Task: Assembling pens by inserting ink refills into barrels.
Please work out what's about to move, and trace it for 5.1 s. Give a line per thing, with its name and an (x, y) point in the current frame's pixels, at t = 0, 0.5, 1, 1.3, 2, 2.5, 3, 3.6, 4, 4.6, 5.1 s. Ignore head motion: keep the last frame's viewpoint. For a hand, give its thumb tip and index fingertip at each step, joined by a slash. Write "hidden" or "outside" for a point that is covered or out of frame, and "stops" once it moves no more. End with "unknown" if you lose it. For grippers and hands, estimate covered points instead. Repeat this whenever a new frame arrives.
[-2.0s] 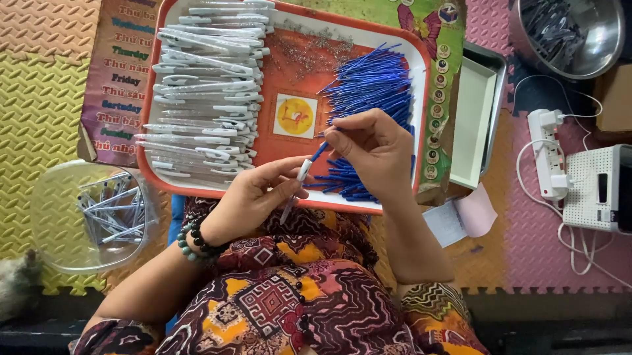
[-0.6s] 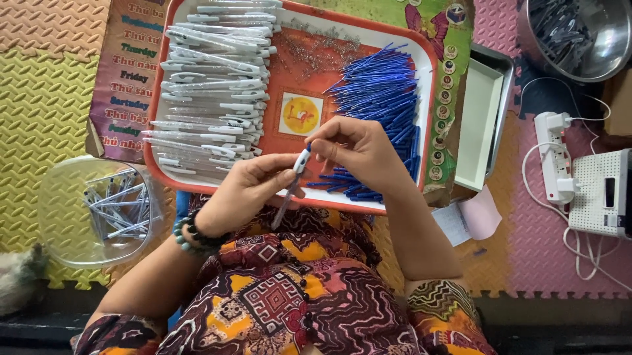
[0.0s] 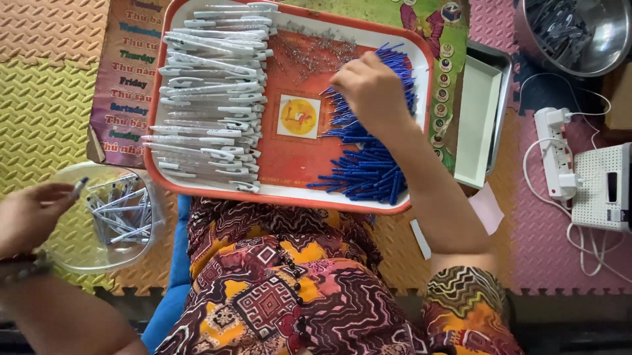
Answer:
white pen barrel: hidden hidden hidden (258, 168) (289, 180) (283, 174) (286, 178) (290, 176) (298, 181) (286, 177) (293, 179)
left hand: (79, 191)/(76, 191) (126, 115)/(136, 120) (200, 155)/(203, 157) (254, 173)/(247, 168) (288, 183)/(285, 177) (282, 178)/(286, 161) (287, 179)/(295, 160) (289, 179)/(298, 160) (298, 187)/(310, 172) (286, 177)/(293, 157) (292, 182)/(302, 163)
right hand: (334, 82)/(334, 82) (297, 95)/(292, 105) (318, 127)/(310, 117) (326, 135)/(336, 123) (306, 169)/(306, 164) (385, 107)/(387, 108) (373, 114)/(379, 111) (345, 132)/(342, 135) (334, 131)/(335, 136) (339, 172)/(345, 167) (330, 151)/(326, 145)

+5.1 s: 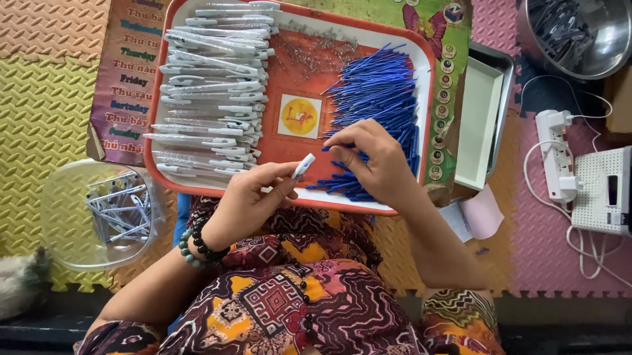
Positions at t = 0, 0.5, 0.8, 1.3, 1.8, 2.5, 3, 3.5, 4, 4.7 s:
blue pen plunger: (329, 149) (329, 141) (319, 143) (315, 149) (308, 154) hidden hidden hidden hidden hidden
left hand: (293, 181)/(303, 162) (296, 184)/(304, 165) (297, 186)/(304, 162) (292, 187)/(302, 167) (290, 185)/(299, 164) (90, 207)/(88, 201) (196, 145)/(205, 137) (219, 143)/(224, 135) (287, 164)/(286, 144) (288, 164)/(286, 144)
right hand: (331, 149)/(327, 144) (316, 153)/(320, 133) (321, 136)/(321, 122) (317, 144)/(309, 136) (313, 151)/(307, 148) (326, 76)/(315, 77) (317, 78)/(312, 88) (309, 98)/(308, 91) (290, 128)/(293, 113) (317, 142)/(314, 137)

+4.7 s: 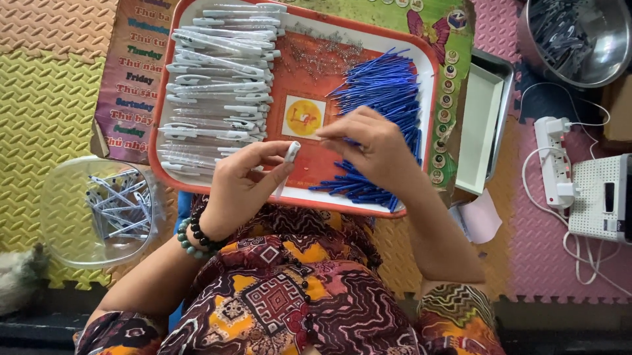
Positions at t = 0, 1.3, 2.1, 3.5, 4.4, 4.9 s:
white pen barrel: (285, 168) (278, 175) (286, 180) (290, 180) (292, 185) (295, 189)
blue pen plunger: hidden (334, 155) (334, 155) (334, 155) (318, 156) (313, 155)
left hand: (291, 164)/(290, 145) (283, 169)/(282, 145) (294, 174)/(296, 150) (298, 180)/(301, 154) (302, 186)/(307, 158) (303, 186)/(308, 158)
right hand: (320, 143)/(317, 138) (375, 109)/(370, 107) (375, 102)/(371, 104) (323, 128)/(326, 120) (323, 150)/(320, 145) (311, 150)/(315, 137)

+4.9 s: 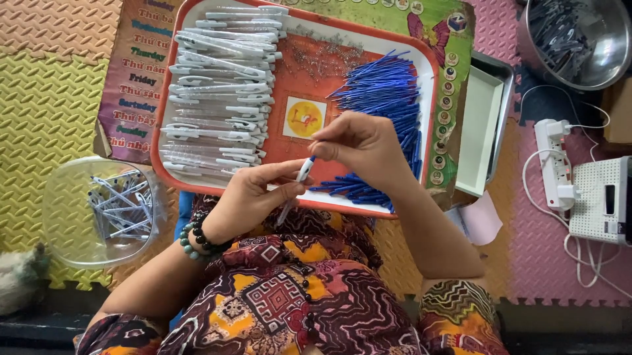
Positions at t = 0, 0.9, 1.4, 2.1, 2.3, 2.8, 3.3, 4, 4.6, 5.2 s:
white pen barrel: (295, 189) (292, 195) (124, 167) hidden hidden hidden hidden hidden hidden hidden
white pen barrel: hidden hidden hidden hidden hidden (268, 152) (292, 171) (297, 163) (306, 160) (309, 172)
thin blue ink refill: hidden hidden hidden hidden hidden hidden hidden hidden (345, 133) (332, 148)
left hand: (303, 187)/(309, 159) (296, 187)/(302, 163) (127, 187)/(127, 158) (63, 116)/(63, 111) (199, 140)/(203, 125) (265, 167)/(268, 154) (286, 183)/(293, 167) (294, 174)/(298, 160) (303, 170)/(308, 152) (306, 178)/(314, 160)
right hand: (311, 151)/(315, 138) (307, 152)/(298, 147) (305, 140)/(301, 136) (324, 117)/(320, 103) (315, 135)/(312, 131) (321, 129)/(324, 111) (304, 153)/(310, 143) (383, 100)/(382, 103) (363, 124)/(358, 123) (336, 140)/(325, 140)

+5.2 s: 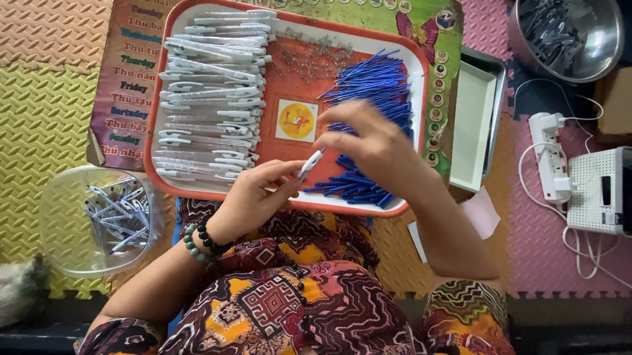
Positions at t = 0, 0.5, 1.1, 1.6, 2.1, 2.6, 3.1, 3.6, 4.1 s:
white pen barrel: (301, 174) (287, 172) (292, 171) (290, 172) (294, 174) (295, 179) (292, 185) (294, 182) (66, 178)
blue pen plunger: hidden hidden hidden hidden (322, 151) (324, 142) (318, 149) (314, 153) (56, 139)
left hand: (299, 180)/(306, 162) (288, 175)/(293, 154) (290, 179)/(293, 159) (288, 179)/(292, 157) (293, 182)/(299, 162) (294, 189)/(303, 166) (294, 191)/(300, 168) (291, 189)/(299, 166) (78, 184)/(65, 158)
right hand: (325, 142)/(314, 141) (351, 159)/(355, 155) (346, 159)/(353, 154) (342, 154)/(346, 153) (329, 152)/(324, 147) (331, 135)/(326, 122) (318, 147)/(312, 140) (316, 154)/(312, 148) (346, 114)/(347, 109)

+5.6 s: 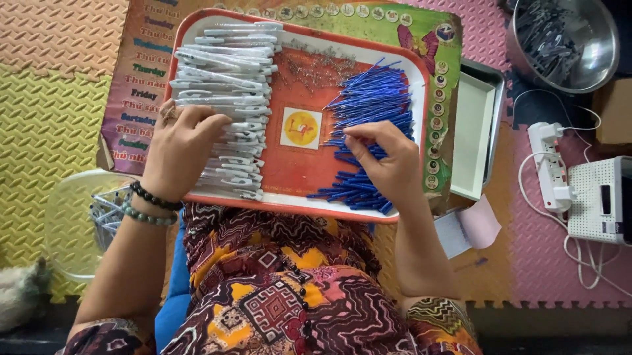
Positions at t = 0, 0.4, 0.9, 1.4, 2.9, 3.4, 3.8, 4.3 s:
white pen barrel: hidden (311, 179) (310, 184) (297, 183) (298, 184) (291, 183) (294, 184) (299, 186)
blue pen plunger: hidden hidden hidden hidden hidden (336, 159) (320, 157) (324, 150)
left hand: (222, 129)/(224, 122) (307, 190)/(315, 176) (305, 193)/(316, 178) (296, 185)/(307, 168) (296, 189)/(309, 162) (287, 183)/(296, 154) (291, 189)/(304, 164) (295, 192)/(305, 169)
right hand: (345, 140)/(344, 132) (325, 165)/(334, 157) (318, 172)/(325, 162) (353, 134)/(348, 134) (334, 158)/(329, 154) (335, 162)/(337, 159) (324, 158)/(320, 152) (326, 146)/(325, 134)

